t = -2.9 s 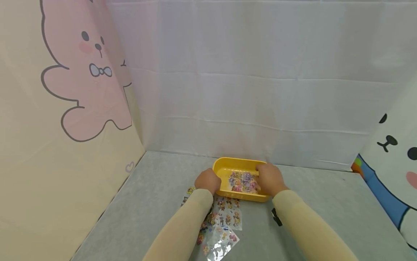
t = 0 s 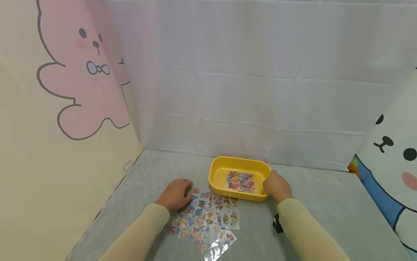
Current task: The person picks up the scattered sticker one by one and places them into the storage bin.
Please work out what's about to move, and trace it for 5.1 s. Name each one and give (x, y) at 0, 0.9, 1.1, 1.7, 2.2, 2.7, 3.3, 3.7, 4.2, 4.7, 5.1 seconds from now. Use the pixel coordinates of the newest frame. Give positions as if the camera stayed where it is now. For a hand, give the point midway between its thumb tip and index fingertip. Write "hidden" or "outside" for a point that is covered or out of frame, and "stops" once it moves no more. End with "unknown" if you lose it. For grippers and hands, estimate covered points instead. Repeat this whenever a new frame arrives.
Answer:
clear sticker sheet with blue-gray cartoon figures: (196, 204) (196, 204) (196, 204) (196, 204) (196, 205) (194, 205) (192, 200) (190, 199) (199, 190) (213, 183) (223, 179)
left hand: (192, 190) (192, 191) (192, 192) (191, 191) (190, 194) (188, 195) (186, 189) (185, 185) (195, 178) (208, 171) (218, 167)

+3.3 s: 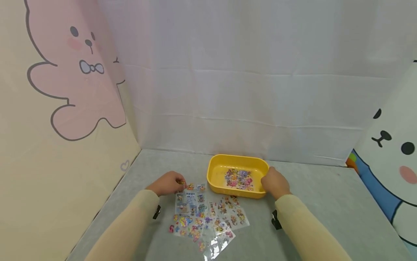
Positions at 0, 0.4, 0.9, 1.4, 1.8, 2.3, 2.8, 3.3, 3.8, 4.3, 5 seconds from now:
clear sticker sheet with blue-gray cartoon figures: (191, 199) (188, 198) (198, 189) (211, 181) (221, 177) (231, 176) (234, 177) stops
left hand: (184, 188) (183, 184) (193, 177) (206, 170) (216, 166) (225, 163) (229, 166) (226, 165) (219, 170) (202, 181) (185, 201)

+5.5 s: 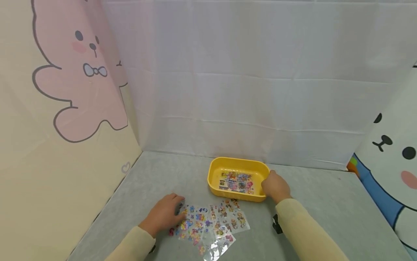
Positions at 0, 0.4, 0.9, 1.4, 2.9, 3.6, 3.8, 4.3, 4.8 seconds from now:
clear sticker sheet with bright multicolored figures: (189, 222) (189, 222) (189, 222) (187, 223) (186, 217) (188, 208) (189, 204) (196, 194) (197, 191)
left hand: (185, 208) (186, 210) (184, 209) (185, 212) (180, 208) (180, 201) (182, 198) (186, 193) (189, 188)

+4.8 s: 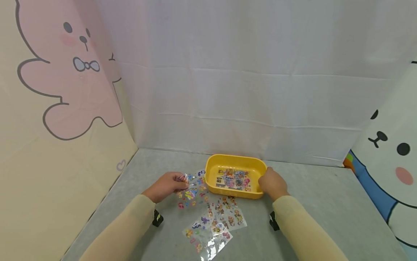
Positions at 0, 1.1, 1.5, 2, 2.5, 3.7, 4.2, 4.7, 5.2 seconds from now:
clear sticker sheet with bright multicolored figures: (194, 190) (221, 176) (226, 172) (236, 173) (235, 177) stops
left hand: (186, 186) (214, 169) (222, 164) (230, 165) (224, 165) (222, 183) (212, 194) (211, 199) (214, 203)

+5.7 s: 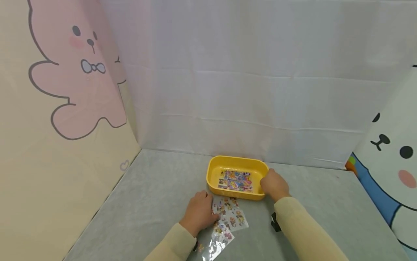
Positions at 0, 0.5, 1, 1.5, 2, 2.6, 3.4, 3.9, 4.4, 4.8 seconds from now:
clear sticker sheet with orange-brown figures: (229, 214) (229, 214) (230, 214) (226, 212) (226, 216) (226, 212) (229, 213) (232, 201) (231, 189) (232, 176)
left hand: (215, 208) (212, 208) (213, 209) (210, 208) (210, 207) (214, 202) (217, 198) (220, 189) (220, 177) (222, 164)

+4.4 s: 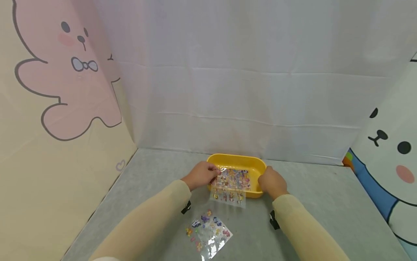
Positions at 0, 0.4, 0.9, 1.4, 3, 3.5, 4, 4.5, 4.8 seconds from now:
clear sticker sheet with orange-brown figures: (229, 188) (230, 175) (232, 169) (232, 175) (233, 179) stops
left hand: (218, 176) (219, 163) (221, 157) (225, 160) (216, 167) (222, 175) (222, 183) (215, 202) (213, 209)

